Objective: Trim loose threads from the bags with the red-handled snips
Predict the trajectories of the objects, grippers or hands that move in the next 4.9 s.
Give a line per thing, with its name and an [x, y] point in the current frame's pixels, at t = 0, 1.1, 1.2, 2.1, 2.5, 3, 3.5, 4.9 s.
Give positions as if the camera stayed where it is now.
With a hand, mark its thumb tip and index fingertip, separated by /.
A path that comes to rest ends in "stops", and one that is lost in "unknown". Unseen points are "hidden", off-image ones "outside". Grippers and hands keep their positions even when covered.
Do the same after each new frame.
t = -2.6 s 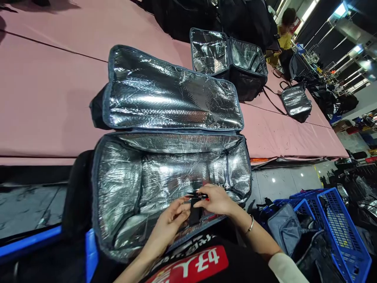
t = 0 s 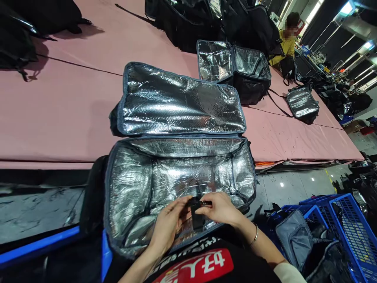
black thread snips with red handle wrap: [204, 204] [198, 147] [194, 141] [186, 137] [193, 144] [185, 146] [186, 148] hidden
left hand: [189, 199]/[190, 199] [167, 139]/[171, 139] [166, 139]/[169, 140] [162, 141]/[165, 144] [155, 141]/[165, 143] [155, 143]/[165, 145] [154, 144]/[165, 146] [185, 140]/[192, 141]
right hand: [196, 211]/[199, 209] [202, 151]/[200, 145] [199, 143]/[196, 141] [191, 138]/[188, 137] [187, 147]/[192, 141] [181, 149]/[184, 145] [181, 150]/[184, 146] [208, 138]/[208, 148]

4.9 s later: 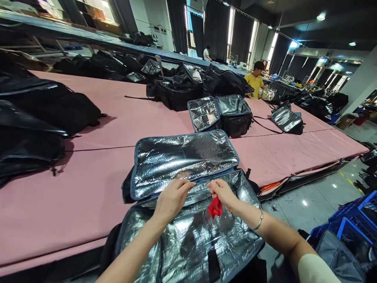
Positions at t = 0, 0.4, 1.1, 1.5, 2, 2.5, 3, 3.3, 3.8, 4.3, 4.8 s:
black thread snips with red handle wrap: hidden [220, 179] [210, 191] [218, 189] [213, 189] [206, 189] [217, 175] [214, 175] [212, 173] [216, 170] hidden
left hand: [189, 188]/[195, 186] [184, 196]/[197, 192] [185, 196]/[198, 193] [197, 192]/[199, 189] [205, 184]/[204, 188] [197, 183]/[195, 185] [201, 192]/[198, 186] [197, 179]/[196, 184] [210, 187]/[207, 190] [208, 189]/[206, 195] [206, 189]/[204, 196]
right hand: [208, 180]/[210, 188] [209, 182]/[214, 189] [210, 196]/[212, 192] [215, 192]/[216, 191] [215, 194]/[215, 194] [206, 193]/[209, 196] [220, 179]/[218, 177] [214, 178]/[214, 177] [210, 177]/[215, 177] [215, 174]/[214, 170] [213, 176]/[213, 178]

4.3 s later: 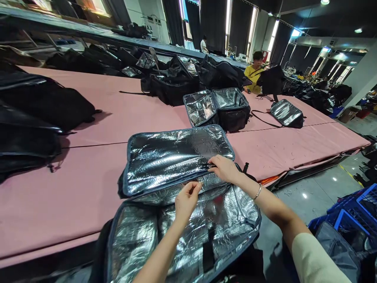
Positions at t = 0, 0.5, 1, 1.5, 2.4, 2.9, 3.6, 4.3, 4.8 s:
black thread snips with red handle wrap: [210, 165] hidden hidden hidden [193, 175] [213, 165] [213, 167] [212, 170] [212, 171]
left hand: [201, 184]/[200, 190] [199, 184]/[198, 191] [191, 176]/[191, 180] [190, 176]/[191, 179] [189, 179]/[191, 182] [190, 179]/[194, 177] [197, 179]/[197, 179] [184, 184]/[190, 184] [196, 183]/[199, 187]
right hand: [209, 169]/[208, 164] [206, 171]/[207, 173] [210, 167]/[205, 170] [205, 167]/[205, 170] [196, 173]/[192, 174] [214, 167]/[211, 165] [212, 171]/[210, 170] [208, 175]/[208, 169] [209, 175]/[208, 171]

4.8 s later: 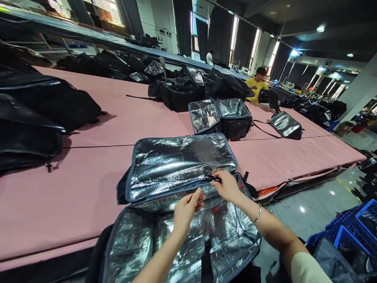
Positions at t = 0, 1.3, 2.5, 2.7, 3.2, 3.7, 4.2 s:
black thread snips with red handle wrap: [216, 179] [209, 181] [209, 182] [210, 178] [208, 178] [209, 178] [205, 177]
left hand: [200, 190]/[202, 195] [199, 187]/[199, 190] [199, 185]/[200, 191] [201, 184]/[202, 190] [193, 184]/[189, 190] [187, 191]/[187, 202] [164, 188]/[166, 190]
right hand: [212, 183]/[212, 178] [206, 184]/[206, 182] [205, 184]/[204, 184] [205, 180]/[205, 176] [206, 180]/[206, 176] [207, 181]/[206, 176] [201, 182]/[202, 176]

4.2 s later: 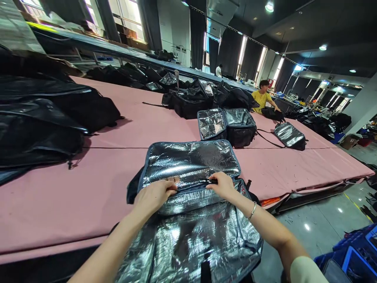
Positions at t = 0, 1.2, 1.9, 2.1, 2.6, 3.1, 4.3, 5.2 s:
black thread snips with red handle wrap: [211, 182] [210, 180] [209, 185] [210, 185] [208, 186] [218, 188] [213, 185] [212, 184]
left hand: [173, 189]/[174, 192] [194, 188]/[192, 192] [192, 188]/[190, 195] [192, 189]/[190, 194] [192, 192]/[191, 197] [194, 190]/[191, 195] [203, 189]/[204, 192] [204, 188]/[203, 191]
right hand: [206, 187]/[208, 180] [205, 186]/[206, 189] [213, 185]/[213, 184] [213, 187]/[213, 183] [208, 190]/[209, 184] [220, 190]/[215, 189] [217, 183]/[216, 183] [216, 184]/[216, 183]

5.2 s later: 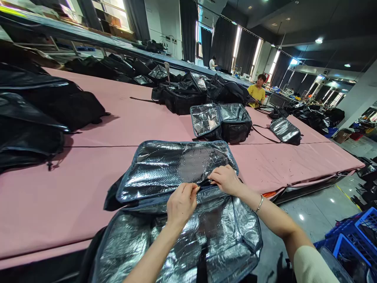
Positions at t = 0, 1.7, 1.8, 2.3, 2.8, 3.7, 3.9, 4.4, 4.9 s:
black thread snips with red handle wrap: [206, 182] [215, 185] [214, 187] [210, 196] [214, 194] [205, 197] [208, 196] [175, 186] [177, 179]
left hand: [197, 187]/[196, 189] [197, 189]/[195, 195] [197, 190]/[196, 195] [198, 191]/[195, 196] [198, 192]/[196, 197] [197, 192]/[196, 199] [195, 192]/[195, 197] [193, 189]/[193, 200] [148, 202]/[151, 199]
right hand: [210, 181]/[210, 181] [206, 188]/[212, 194] [210, 191]/[210, 193] [206, 200]/[208, 194] [213, 198]/[213, 196] [205, 201]/[205, 198] [207, 198]/[207, 197] [174, 193]/[173, 187] [173, 188]/[175, 187]

